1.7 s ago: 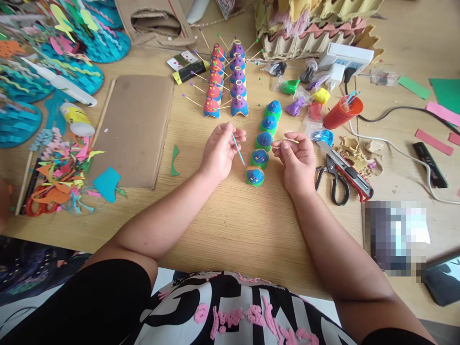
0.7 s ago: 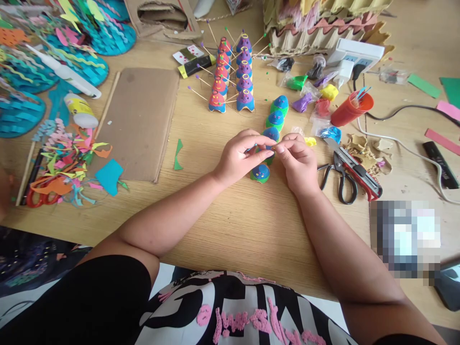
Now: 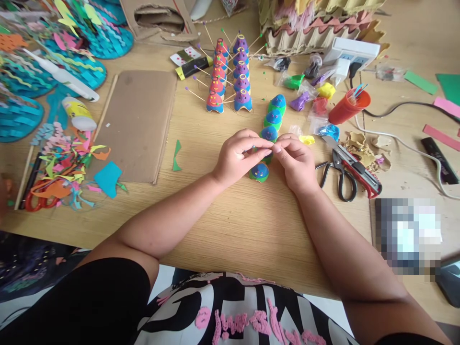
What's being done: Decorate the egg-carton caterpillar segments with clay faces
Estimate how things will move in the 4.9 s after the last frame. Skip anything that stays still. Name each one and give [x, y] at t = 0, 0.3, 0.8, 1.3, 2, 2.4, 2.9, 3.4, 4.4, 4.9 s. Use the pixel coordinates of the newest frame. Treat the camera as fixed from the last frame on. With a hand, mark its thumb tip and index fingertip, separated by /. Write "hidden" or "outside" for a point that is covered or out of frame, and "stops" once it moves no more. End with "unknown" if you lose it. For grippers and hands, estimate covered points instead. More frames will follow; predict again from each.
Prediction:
thin light-blue sculpting tool: [249, 150] [248, 151] [249, 150] [251, 150] [247, 145] [246, 146] [247, 145] [248, 147] [238, 141] [241, 143]
left hand: [270, 150]/[272, 147] [270, 148]/[268, 147] [266, 146]/[268, 146] [269, 148]/[270, 145] [267, 142]/[266, 143] [266, 142]/[266, 143] [266, 140]/[265, 142] [267, 143]/[268, 144] [262, 136]/[257, 139] [261, 137]/[263, 136]
right hand: [272, 147]/[270, 152] [271, 147]/[269, 152] [270, 147]/[268, 151] [271, 147]/[269, 151] [275, 144]/[273, 145] [292, 132]/[281, 151] [279, 139]/[277, 145] [270, 146]/[268, 150] [290, 132]/[281, 141] [287, 133]/[283, 138]

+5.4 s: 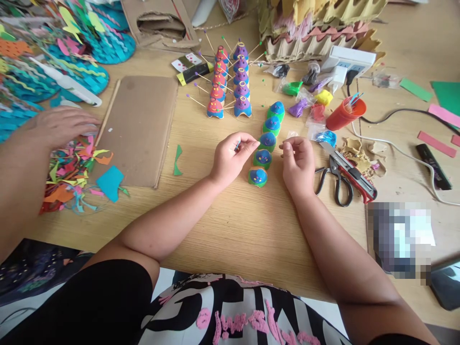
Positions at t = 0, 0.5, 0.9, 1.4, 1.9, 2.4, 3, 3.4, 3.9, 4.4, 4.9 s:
green and blue egg-carton caterpillar: [268, 141] [268, 141] [267, 141] [275, 143] [271, 148] [274, 148] [271, 149] [271, 150] [268, 152] stops
thin light-blue sculpting tool: [238, 147] [241, 149] [244, 149] [243, 149] [239, 148] [242, 149] [246, 150] [239, 150] stops
left hand: [260, 140]/[255, 145] [257, 140]/[252, 147] [257, 142]/[250, 151] [260, 139]/[254, 149] [260, 137]/[258, 144] [266, 144]/[259, 150] [261, 141]/[253, 158] [265, 143]/[261, 147] [270, 149]/[264, 152] [271, 152]/[262, 154] [272, 154]/[262, 155]
right hand: [284, 141]/[284, 147] [281, 143]/[281, 147] [280, 143]/[280, 149] [295, 138]/[286, 142] [295, 135]/[292, 143] [298, 136]/[293, 143] [295, 136]/[289, 145] [294, 137]/[288, 145] [290, 138]/[285, 148] stops

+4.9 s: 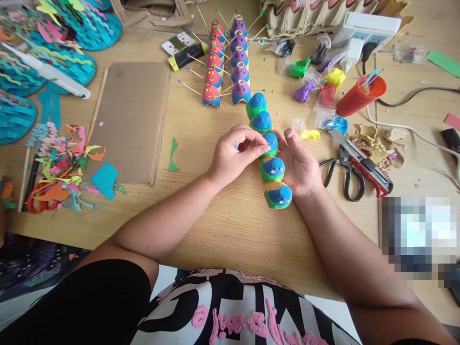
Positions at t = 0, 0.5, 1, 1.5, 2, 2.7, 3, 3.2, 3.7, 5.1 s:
green and blue egg-carton caterpillar: [270, 145] [269, 145] [270, 144] [272, 143] [271, 144] [271, 144] [271, 144] [271, 143] [276, 139] [265, 136]
left hand: [275, 145]/[264, 147] [275, 149]/[264, 148] [274, 150]/[261, 141] [269, 142]/[261, 140] [272, 142]/[261, 141] [270, 142]/[261, 141] [272, 143]/[262, 142] [271, 142]/[261, 142] [264, 136]/[260, 130] [253, 124]/[255, 120]
right hand: [292, 129]/[287, 139] [291, 129]/[288, 138] [293, 128]/[288, 137] [299, 127]/[293, 135] [297, 127]/[289, 136] [296, 127]/[289, 136] [297, 127]/[289, 136] [298, 127]/[289, 136] [307, 127]/[298, 131] [284, 137]/[279, 145]

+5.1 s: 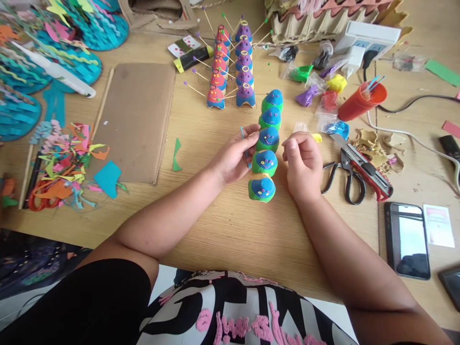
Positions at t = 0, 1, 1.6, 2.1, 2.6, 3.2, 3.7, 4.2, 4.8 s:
left hand: [257, 126]/[259, 122] [259, 129]/[259, 125] [260, 129]/[259, 127] [258, 128]/[260, 123] [264, 132]/[261, 129] [263, 129]/[262, 127] [266, 134]/[263, 132] [266, 133]/[264, 129] [263, 129]/[263, 127]
right hand: [288, 140]/[283, 148] [281, 143]/[282, 147] [283, 143]/[283, 149] [280, 145]/[280, 148] [282, 144]/[282, 154] [272, 149]/[279, 150] [271, 152]/[279, 150] stops

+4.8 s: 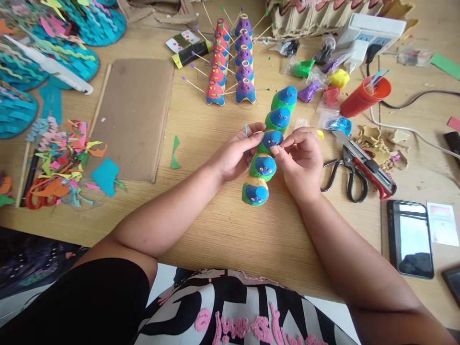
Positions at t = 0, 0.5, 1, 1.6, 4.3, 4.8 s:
thin light-blue sculpting tool: [248, 141] [248, 140] [247, 139] [247, 140] [295, 133] [313, 128]
right hand: [270, 148]/[279, 147] [268, 148]/[278, 146] [273, 147]/[277, 145] [277, 144]/[279, 147] [300, 130]/[296, 126] [313, 125]/[303, 136]

